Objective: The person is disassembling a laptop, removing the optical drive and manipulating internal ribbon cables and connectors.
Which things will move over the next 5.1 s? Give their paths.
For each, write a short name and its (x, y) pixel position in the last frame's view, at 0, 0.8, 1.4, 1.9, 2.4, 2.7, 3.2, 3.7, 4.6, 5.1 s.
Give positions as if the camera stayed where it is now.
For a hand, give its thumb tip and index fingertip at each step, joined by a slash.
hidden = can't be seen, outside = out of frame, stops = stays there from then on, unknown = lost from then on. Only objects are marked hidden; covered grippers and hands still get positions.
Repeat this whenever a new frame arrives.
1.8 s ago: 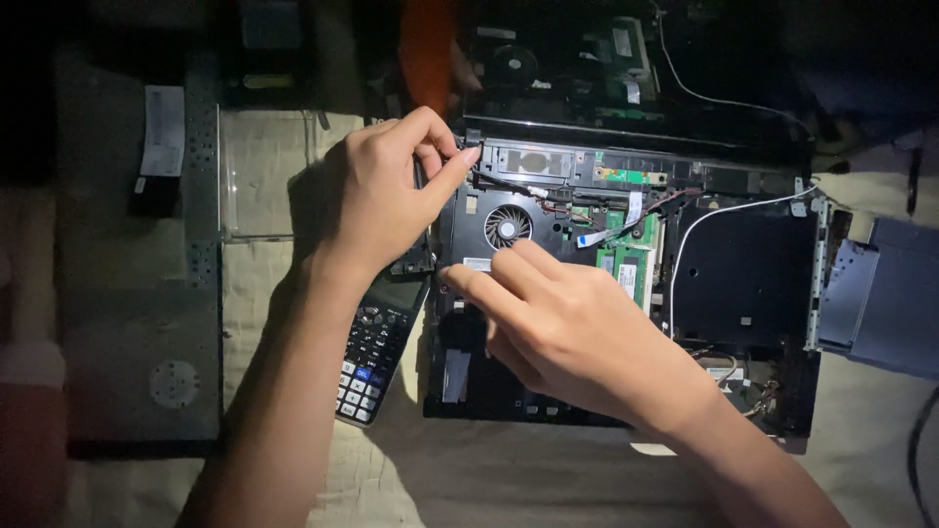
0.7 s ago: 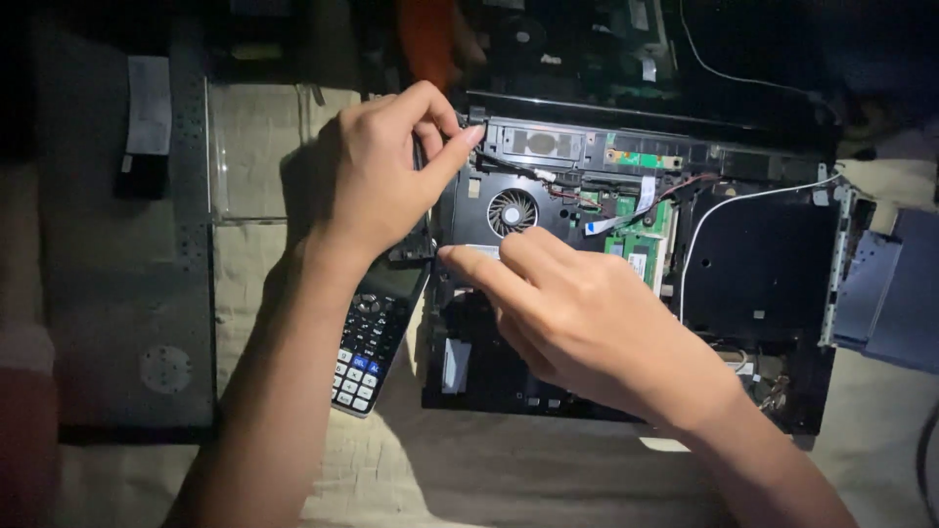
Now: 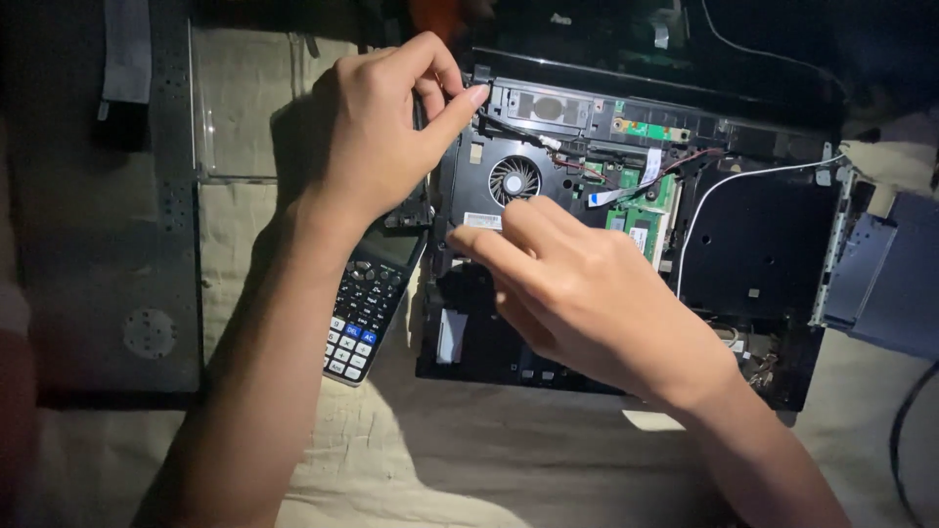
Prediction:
right hand: (514, 260)/(475, 235) (502, 270)/(491, 262) (480, 276)/(485, 265) (478, 271)/(483, 269) (473, 280)/(481, 265) (475, 275)/(437, 247) (470, 278)/(438, 279) (457, 290)/(396, 286) (465, 265)/(454, 248) (479, 280)/(456, 240)

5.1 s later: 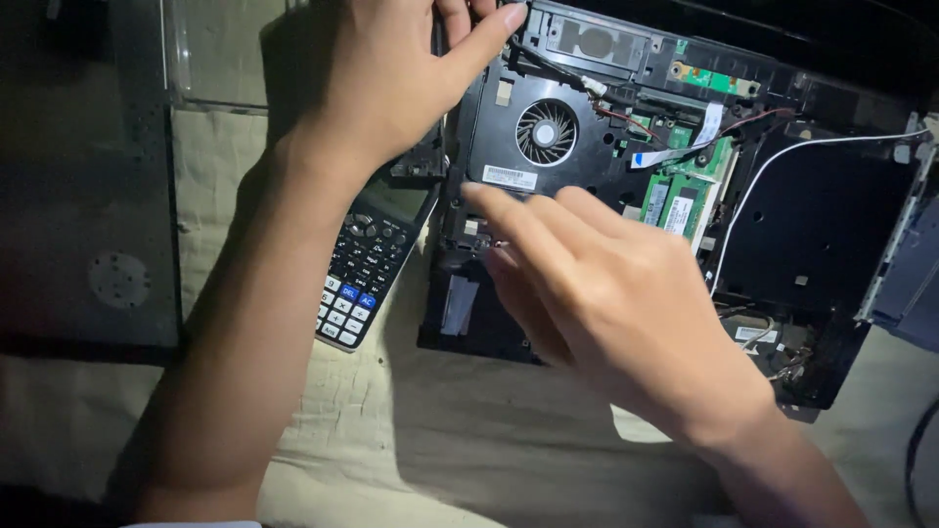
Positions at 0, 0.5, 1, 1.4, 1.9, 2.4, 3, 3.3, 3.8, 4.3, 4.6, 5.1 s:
left hand: (514, 7)/(479, 32) (514, 17)/(479, 31) (517, 8)/(483, 28) (521, 8)/(477, 25) (523, 10)/(482, 20) (523, 11)/(481, 19) (525, 9)/(485, 18) (528, 8)/(483, 22) (526, 9)/(486, 20) (530, 6)/(489, 17) stops
right hand: (504, 246)/(482, 196) (527, 264)/(474, 229) (503, 245)/(473, 229) (507, 264)/(484, 227) (527, 264)/(484, 224) (506, 254)/(469, 222) (511, 262)/(485, 218) (514, 258)/(486, 233) (514, 254)/(514, 237) (543, 263)/(514, 240) (615, 264)/(618, 259) (596, 257)/(643, 281)

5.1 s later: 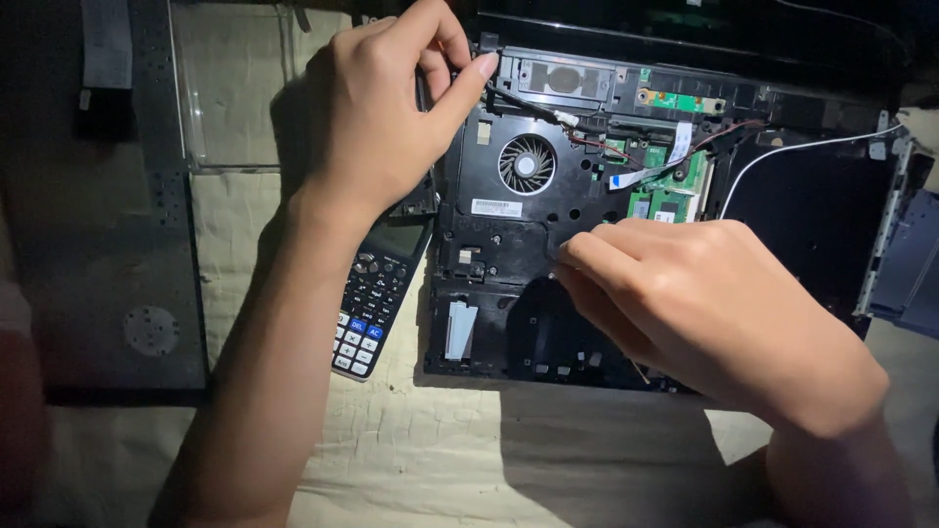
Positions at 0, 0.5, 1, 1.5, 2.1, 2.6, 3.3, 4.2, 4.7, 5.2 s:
small white screwdriver: (634, 364) (636, 365) hidden hidden (574, 282) (576, 281) (565, 289) hidden hidden (566, 293)
right hand: (576, 279)/(622, 298) (571, 272)/(612, 288) (554, 291)/(517, 233) (552, 288)/(592, 279) (558, 295)/(600, 296) (558, 291)/(592, 282) (569, 298)/(543, 291) (578, 298)/(557, 276) (555, 289)/(576, 289) (559, 304)/(591, 302)

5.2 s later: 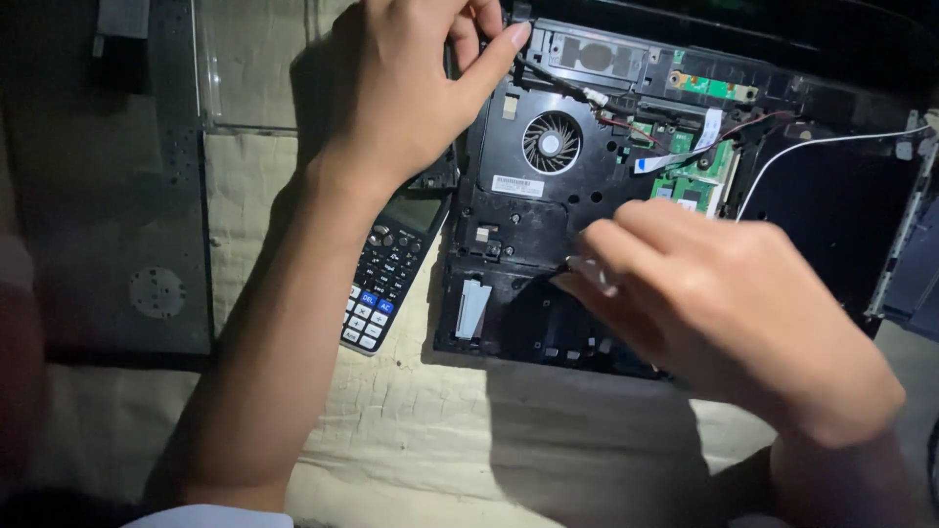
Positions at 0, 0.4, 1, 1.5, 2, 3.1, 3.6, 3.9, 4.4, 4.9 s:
small white screwdriver: (591, 273) (612, 287) (591, 260) (562, 223) (554, 229) (555, 235) (551, 239) (567, 252) (551, 245) hidden
left hand: (526, 33)/(490, 43) (524, 31)/(488, 45) (513, 58)/(483, 42) (439, 188)/(486, 210) (435, 190)/(485, 201) (452, 190)/(468, 209) (493, 236)/(477, 205) (490, 237)/(479, 206) (480, 224)/(483, 207) (461, 195)/(483, 205)
right hand: (583, 283)/(617, 283) (590, 286)/(610, 288) (593, 269)/(596, 260) (549, 222)/(554, 233) (547, 203)/(550, 233) (542, 193)/(549, 227) (539, 198)/(543, 222) (542, 204)/(557, 239) (541, 203)/(550, 235) (491, 248)/(496, 244)

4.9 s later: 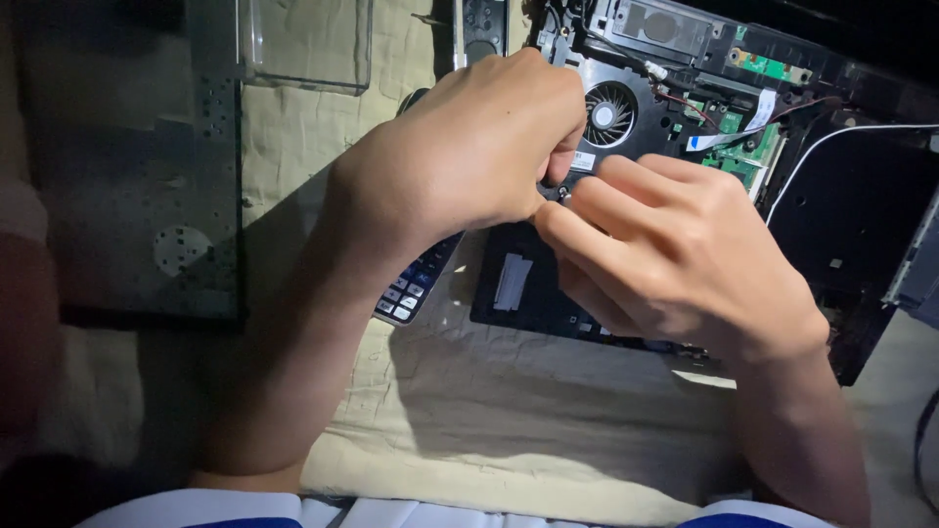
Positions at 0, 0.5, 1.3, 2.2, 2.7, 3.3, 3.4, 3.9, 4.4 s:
small white screwdriver: hidden hidden (609, 194) (610, 186) (621, 193) (620, 194) (629, 198) (610, 189) (612, 191)
left hand: (515, 169)/(538, 181) (539, 197)/(524, 181) (602, 215)/(585, 217) (615, 227)/(612, 183) (610, 214)/(618, 206) (603, 208)/(603, 196) (606, 221)/(603, 198) (588, 193)/(649, 180) (625, 218)/(613, 205)
right hand: (558, 223)/(562, 220) (593, 197)/(567, 186) (633, 234)/(618, 195) (588, 188)/(661, 209) (661, 206)/(646, 167) (591, 182)/(661, 225) (593, 204)/(649, 199) (642, 176)/(650, 200) (585, 188)/(659, 234)

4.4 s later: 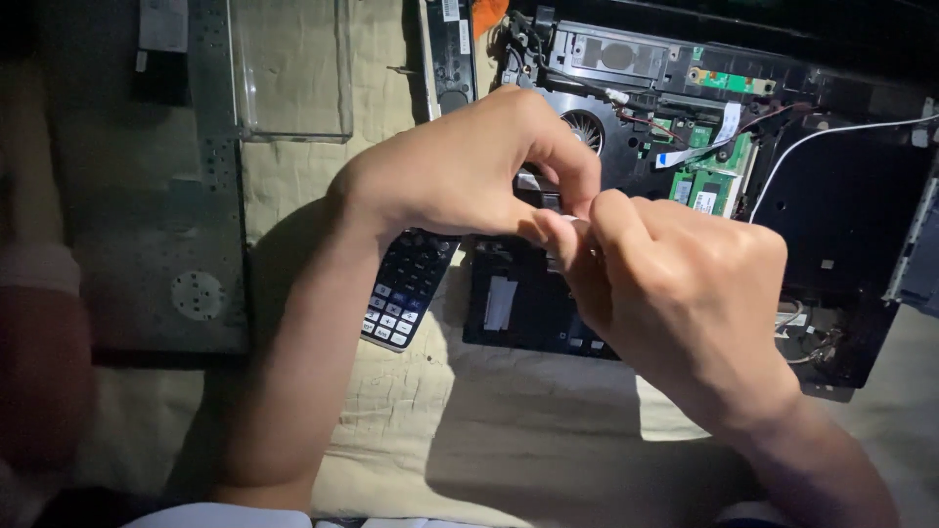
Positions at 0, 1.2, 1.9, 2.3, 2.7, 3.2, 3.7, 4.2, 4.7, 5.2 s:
small white screwdriver: (574, 221) (573, 220) (559, 221) (547, 223) (551, 228) (556, 235) (560, 241) (548, 248) (537, 250) (559, 261)
left hand: (587, 247)/(574, 235) (571, 232)/(600, 221) (554, 244)/(573, 215) (536, 116)/(583, 78) (536, 83)/(597, 61) (515, 78)/(568, 77) (494, 197)/(533, 209) (469, 188)/(528, 214) (536, 282)/(542, 245) (554, 283)/(561, 268)
right hand: (548, 221)/(625, 257) (618, 221)/(597, 231) (575, 209)/(611, 252) (565, 213)/(591, 235) (554, 220)/(588, 255) (560, 217)/(577, 251) (588, 255)/(579, 258) (571, 262)/(570, 263) (562, 269)/(557, 255) (582, 295)/(571, 259)

